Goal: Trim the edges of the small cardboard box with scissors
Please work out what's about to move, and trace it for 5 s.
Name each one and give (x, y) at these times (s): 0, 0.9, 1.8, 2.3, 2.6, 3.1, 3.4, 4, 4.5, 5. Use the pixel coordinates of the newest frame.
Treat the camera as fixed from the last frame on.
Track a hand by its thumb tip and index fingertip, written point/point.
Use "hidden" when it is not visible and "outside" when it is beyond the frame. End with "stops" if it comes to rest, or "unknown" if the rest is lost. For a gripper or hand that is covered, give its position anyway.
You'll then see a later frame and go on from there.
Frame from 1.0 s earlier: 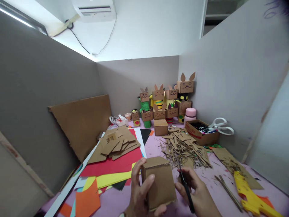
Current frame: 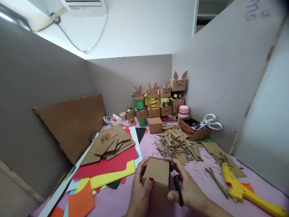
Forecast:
small brown cardboard box: (157, 182) (154, 175) (162, 174) (164, 174) (158, 173) (144, 168) (147, 171) (145, 170) stops
black-handled scissors: (176, 180) (176, 175) (183, 172) (185, 171) (178, 180) (164, 185) (164, 186) (164, 189) stops
right hand: (168, 198)/(166, 160) (166, 186)/(168, 161) (177, 165)/(166, 160) (179, 168)/(172, 158) (168, 189)/(168, 160) (163, 207)/(160, 182) (163, 209)/(159, 181) (164, 212)/(159, 184) (163, 214)/(163, 193) (163, 212)/(162, 188)

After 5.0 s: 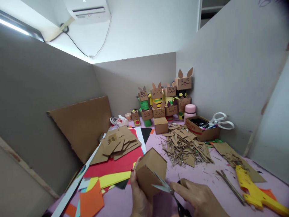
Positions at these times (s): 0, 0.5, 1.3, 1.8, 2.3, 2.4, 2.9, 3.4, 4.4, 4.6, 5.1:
small brown cardboard box: (151, 172) (153, 173) (156, 176) (158, 176) (160, 179) (160, 178) (163, 181) (166, 183) (166, 183) (165, 182) (169, 186)
black-handled scissors: (172, 192) (174, 194) (174, 193) (176, 193) (177, 194) (177, 193) (178, 193) (178, 191) (181, 194) stops
left hand: (134, 168)/(139, 159) (135, 168)/(139, 159) (137, 170)/(141, 160) (139, 171)/(143, 161) (141, 172)/(144, 163) (141, 172)/(144, 163) (145, 172)/(147, 163) (147, 173)/(149, 164) (148, 173)/(149, 166) (148, 175)/(148, 165) (150, 176)/(153, 165)
right hand: (172, 215)/(170, 190) (174, 216)/(174, 192) (175, 216)/(173, 187) (175, 213)/(176, 192) (175, 212)/(178, 191) (175, 212)/(178, 190) (176, 207)/(183, 198) (175, 208)/(183, 197) (176, 208)/(188, 203) (175, 210)/(186, 201) (176, 205)/(188, 202)

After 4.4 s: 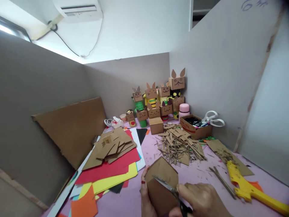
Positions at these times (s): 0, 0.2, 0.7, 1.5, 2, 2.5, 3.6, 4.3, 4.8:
small brown cardboard box: (162, 184) (160, 183) (164, 187) (152, 179) (152, 178) hidden (156, 175) (148, 167) (148, 167)
black-handled scissors: (176, 194) (175, 194) (176, 192) (182, 183) (183, 185) (183, 187) (181, 180) (172, 176) (172, 179)
left hand: (142, 176)/(144, 168) (143, 177)/(144, 167) (145, 178)/(149, 167) (138, 170)/(157, 172) (133, 165)/(151, 162) unknown
right hand: (170, 209)/(182, 203) (170, 212)/(181, 201) (171, 206)/(182, 202) (173, 192)/(173, 175) unknown

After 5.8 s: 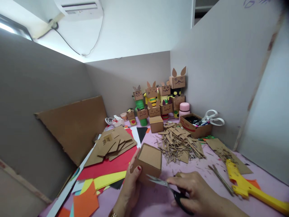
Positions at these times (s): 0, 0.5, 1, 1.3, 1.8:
black-handled scissors: (170, 187) (172, 176) (174, 180) stops
left hand: (140, 165)/(138, 151) (141, 169)/(132, 146) (142, 171)/(134, 149) (146, 174)/(136, 149) (146, 176)/(140, 150)
right hand: (173, 202)/(167, 190) (177, 188)/(165, 172) (176, 188)/(168, 178) stops

